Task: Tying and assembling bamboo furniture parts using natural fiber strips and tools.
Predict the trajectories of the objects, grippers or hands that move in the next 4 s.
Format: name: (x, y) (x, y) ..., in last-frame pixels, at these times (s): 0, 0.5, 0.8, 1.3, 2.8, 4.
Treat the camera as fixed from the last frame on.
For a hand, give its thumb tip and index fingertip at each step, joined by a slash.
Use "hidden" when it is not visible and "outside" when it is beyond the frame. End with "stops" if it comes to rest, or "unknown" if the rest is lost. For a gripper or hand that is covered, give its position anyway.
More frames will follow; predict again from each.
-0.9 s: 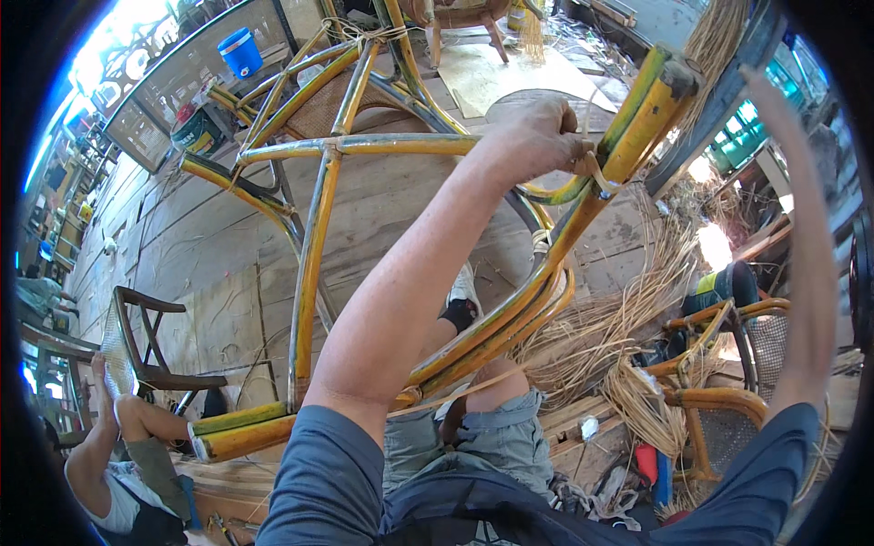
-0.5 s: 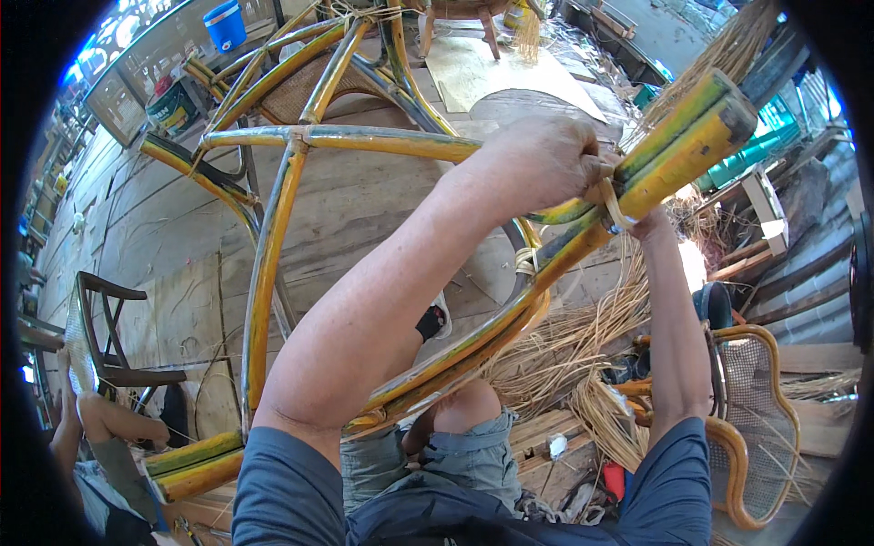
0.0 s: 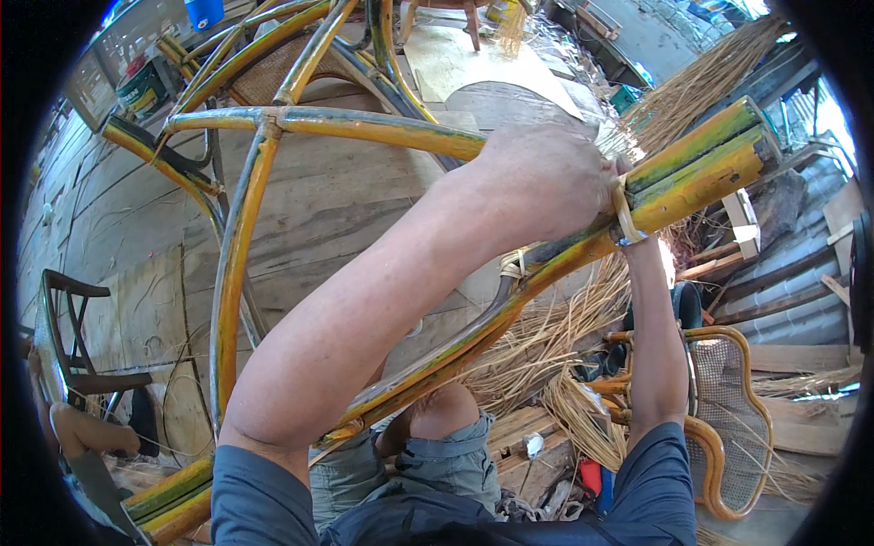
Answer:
yellow bamboo chair frame: (269, 123) (258, 115) (356, 112) (523, 182) (513, 196) (440, 152)
thin rattan binding strip: (624, 213) (610, 211) (531, 208) (565, 188) (613, 238) (602, 234)
left hand: (599, 187)/(579, 175) (562, 200)/(555, 177) (549, 230)/(523, 156) (590, 214)/(498, 94) (567, 142)/(486, 122) (567, 236)/(541, 96)
right hand: (627, 166)/(605, 162) (629, 114)/(610, 136) (609, 158)/(585, 155) (564, 204)/(561, 203) (584, 322)/(586, 319) (475, 403)/(504, 361)

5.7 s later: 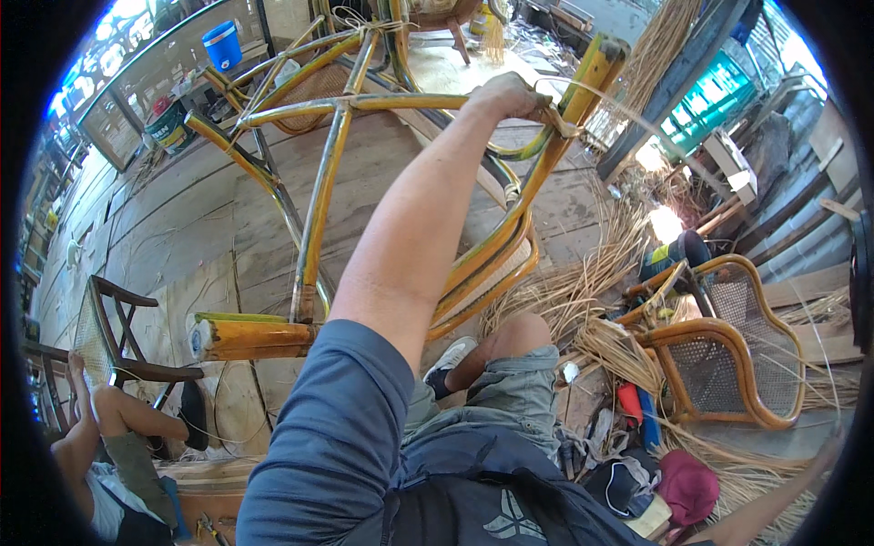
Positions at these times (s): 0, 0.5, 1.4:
yellow bamboo chair frame: (345, 104) (376, 96) (431, 81)
thin rattan binding strip: (683, 153) (560, 41) (573, 137)
left hand: (545, 101)/(523, 102) (581, 110)/(554, 101) (593, 102)/(571, 121)

